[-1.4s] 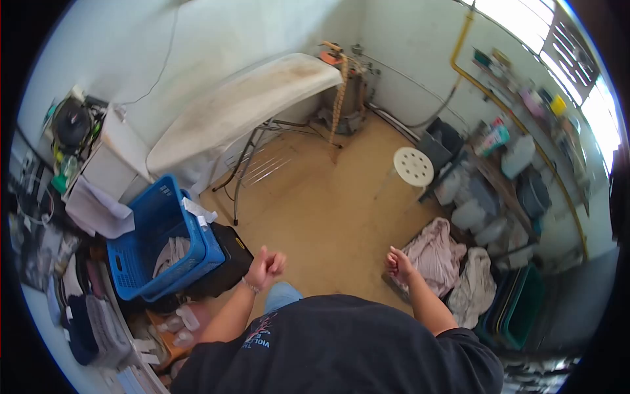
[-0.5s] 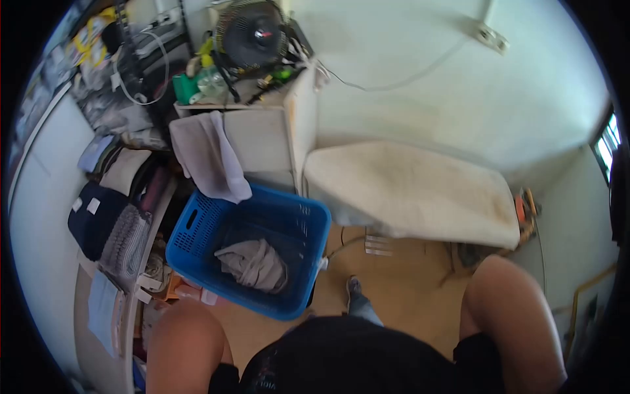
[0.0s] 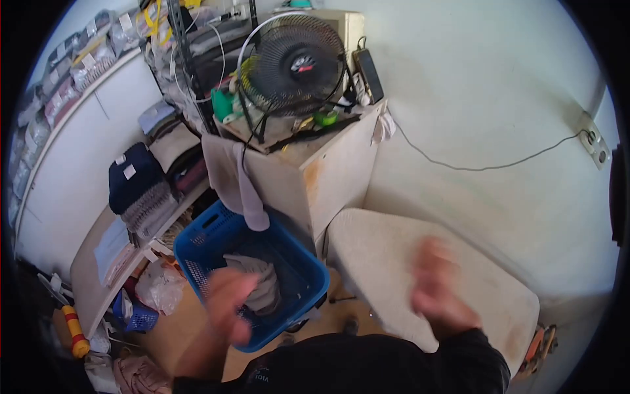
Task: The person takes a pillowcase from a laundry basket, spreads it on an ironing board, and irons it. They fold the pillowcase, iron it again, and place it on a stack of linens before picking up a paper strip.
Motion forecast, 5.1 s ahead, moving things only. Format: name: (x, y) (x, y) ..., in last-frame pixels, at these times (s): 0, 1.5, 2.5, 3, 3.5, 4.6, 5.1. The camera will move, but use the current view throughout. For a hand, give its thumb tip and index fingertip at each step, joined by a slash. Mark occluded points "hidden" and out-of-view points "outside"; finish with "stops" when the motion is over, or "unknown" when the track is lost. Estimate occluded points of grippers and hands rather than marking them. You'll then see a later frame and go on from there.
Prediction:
white pillowcase: (259, 281) (256, 277) (500, 286) (483, 316) (482, 320) outside outside
left hand: (248, 331)/(246, 307) (267, 286)/(257, 286) (447, 268)/(454, 257) (462, 352)/(466, 340) (471, 351)/(476, 354) outside/(180, 393) (252, 356)/(254, 356)
right hand: (405, 300)/(412, 288) (369, 291)/(372, 286) (524, 303)/(532, 296) (451, 366)/(451, 355) (448, 350)/(455, 333) outside outside

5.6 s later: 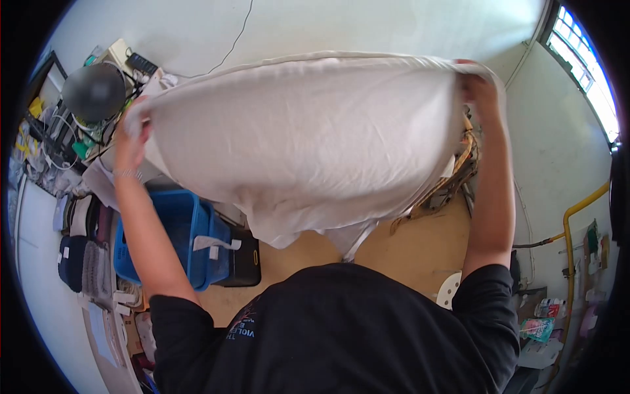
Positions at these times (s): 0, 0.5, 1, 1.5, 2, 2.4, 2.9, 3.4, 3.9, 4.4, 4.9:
white pillowcase: (310, 143) (349, 25) (335, 126) (330, 132) (329, 139) (333, 140) (329, 133) (327, 133) (327, 133) (329, 132) (329, 128)
left hand: (149, 108)/(152, 101) outside (255, 200)/(258, 193) (260, 182)/(259, 179) (258, 167)/(253, 174) (261, 186)/(256, 191) (261, 168)/(256, 169) (262, 173)/(257, 170) (268, 128)/(264, 131) (262, 107)/(258, 112) (263, 104)/(257, 105)
right hand: (464, 74)/(457, 65) (485, 9)/(480, 1) (415, 176)/(412, 170) (405, 163)/(404, 160) (402, 151)/(404, 152) (412, 173)/(415, 171) (396, 150)/(402, 149) (401, 151)/(406, 152) (381, 120)/(387, 121) (374, 93)/(380, 91) (378, 90)/(380, 89)

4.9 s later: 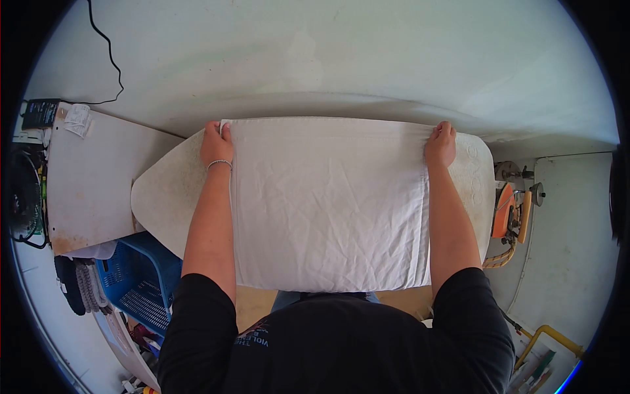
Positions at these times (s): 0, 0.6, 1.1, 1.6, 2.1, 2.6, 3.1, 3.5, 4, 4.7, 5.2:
white pillowcase: (330, 205) (330, 213) (326, 228) (330, 235) (343, 225) (367, 218) (365, 212) (371, 212) (373, 209) (336, 215) (333, 217)
orange steam iron: (508, 210) (508, 210) (508, 210) (508, 210) (508, 210) (506, 212) (446, 290) (417, 269) (433, 165) (393, 284) (397, 187)
left hand: (225, 123)/(217, 121) (238, 187)/(224, 164) (232, 254)/(225, 253) (228, 259)/(222, 244) (257, 254)/(240, 230) (340, 195)/(347, 188) (435, 132)/(437, 125) (442, 132)/(438, 126) (432, 114)/(428, 110) (233, 245)/(220, 237) (230, 248)/(224, 249)
right hand: (437, 127)/(441, 125) (410, 193)/(425, 170) (427, 261)/(435, 253) (431, 268)/(434, 269) (413, 261)/(430, 239) (519, 214)/(525, 208) (459, 298)/(472, 276) (428, 281)/(436, 265) (452, 158)/(450, 149) (410, 304)/(398, 287) (409, 186)/(406, 169)

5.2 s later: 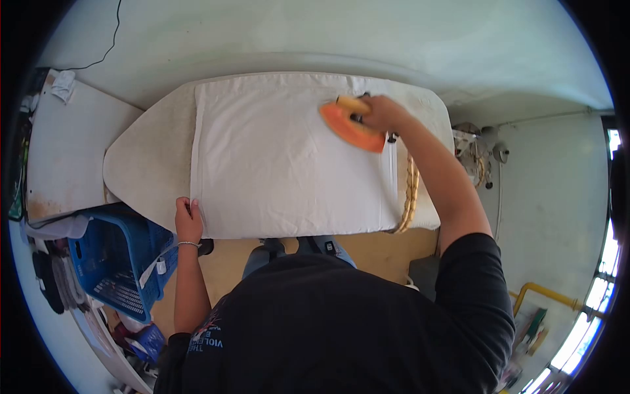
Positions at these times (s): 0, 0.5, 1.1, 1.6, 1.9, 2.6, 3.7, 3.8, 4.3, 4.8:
white pillowcase: (293, 156) (291, 156) (272, 160) (251, 170) (248, 165) (219, 155) (209, 185) (209, 185) (200, 185) (191, 170)
orange steam iron: (351, 124) (340, 152) (304, 131) (287, 145) (260, 236) (213, 92) (187, 227) (189, 226) (214, 239) (223, 91)
left hand: (195, 198)/(190, 201) (195, 196)/(190, 194) (190, 194)/(190, 197) (190, 195)/(188, 196) (197, 182)/(196, 183) (188, 147)/(185, 149) (199, 237)/(195, 231) (203, 237)/(200, 228) (202, 239)/(205, 238) (198, 237)/(198, 239)
right hand: (361, 116)/(358, 105) (352, 153)/(339, 139) (307, 123)/(308, 111) (290, 141)/(287, 129) (278, 247)/(266, 236) (207, 77)/(209, 68) (181, 232)/(184, 207) (184, 230)/(185, 205) (223, 242)/(217, 228) (211, 78)/(219, 68)

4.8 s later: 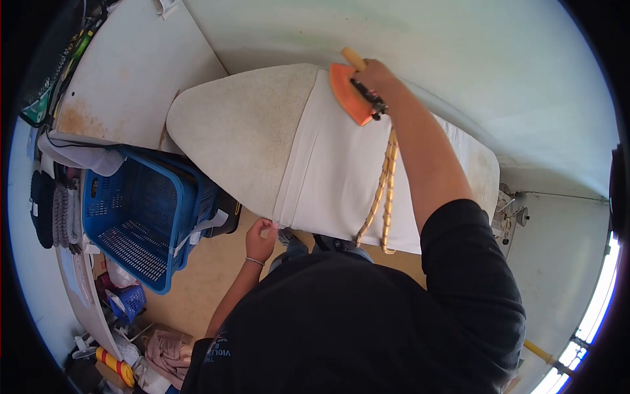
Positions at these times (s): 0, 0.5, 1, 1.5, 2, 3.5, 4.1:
white pillowcase: (359, 163) (395, 158) (410, 174) (411, 186) (423, 216) (429, 195) (385, 224)
orange steam iron: (352, 92) (346, 196) (414, 117) (383, 212) (441, 225) (509, 222) (509, 222)
left hand: (274, 221)/(272, 223) (273, 209)/(270, 208) (284, 178)/(279, 178) (281, 176)/(277, 173) (287, 197)/(288, 189) (281, 214)/(273, 209) (282, 267)/(270, 259)
right hand: (351, 75)/(356, 69) (351, 216)/(344, 200) (420, 98)/(425, 96) (381, 225)/(381, 203) (456, 218)/(460, 216) (430, 259)/(430, 255) (405, 273)/(405, 265)

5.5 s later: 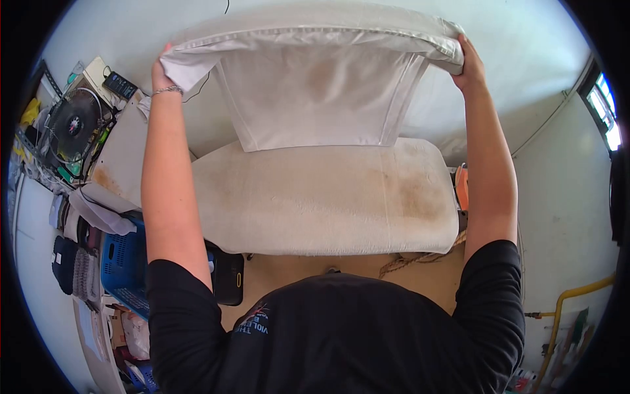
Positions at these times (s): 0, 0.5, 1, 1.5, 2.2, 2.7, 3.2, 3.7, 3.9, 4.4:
white pillowcase: (317, 74) (319, 64) (312, 102) (317, 177) (315, 188) stops
left hand: (169, 43)/(184, 38) (179, 44)/(199, 44) (222, 94)/(232, 96) (236, 182)/(236, 189) (236, 210)/(231, 213) (231, 213)/(227, 206) (259, 171)/(244, 155) (261, 155)/(255, 140) (257, 196)/(255, 176) (285, 229)/(298, 219)
right hand: (460, 35)/(452, 31) (456, 36)/(446, 34) (407, 78)/(401, 80) (396, 175)/(395, 178) (396, 207)/(400, 210) (401, 207)/(402, 202) (369, 170)/(382, 153) (371, 155)/(379, 140) (375, 193)/(383, 176) (316, 235)/(313, 218)

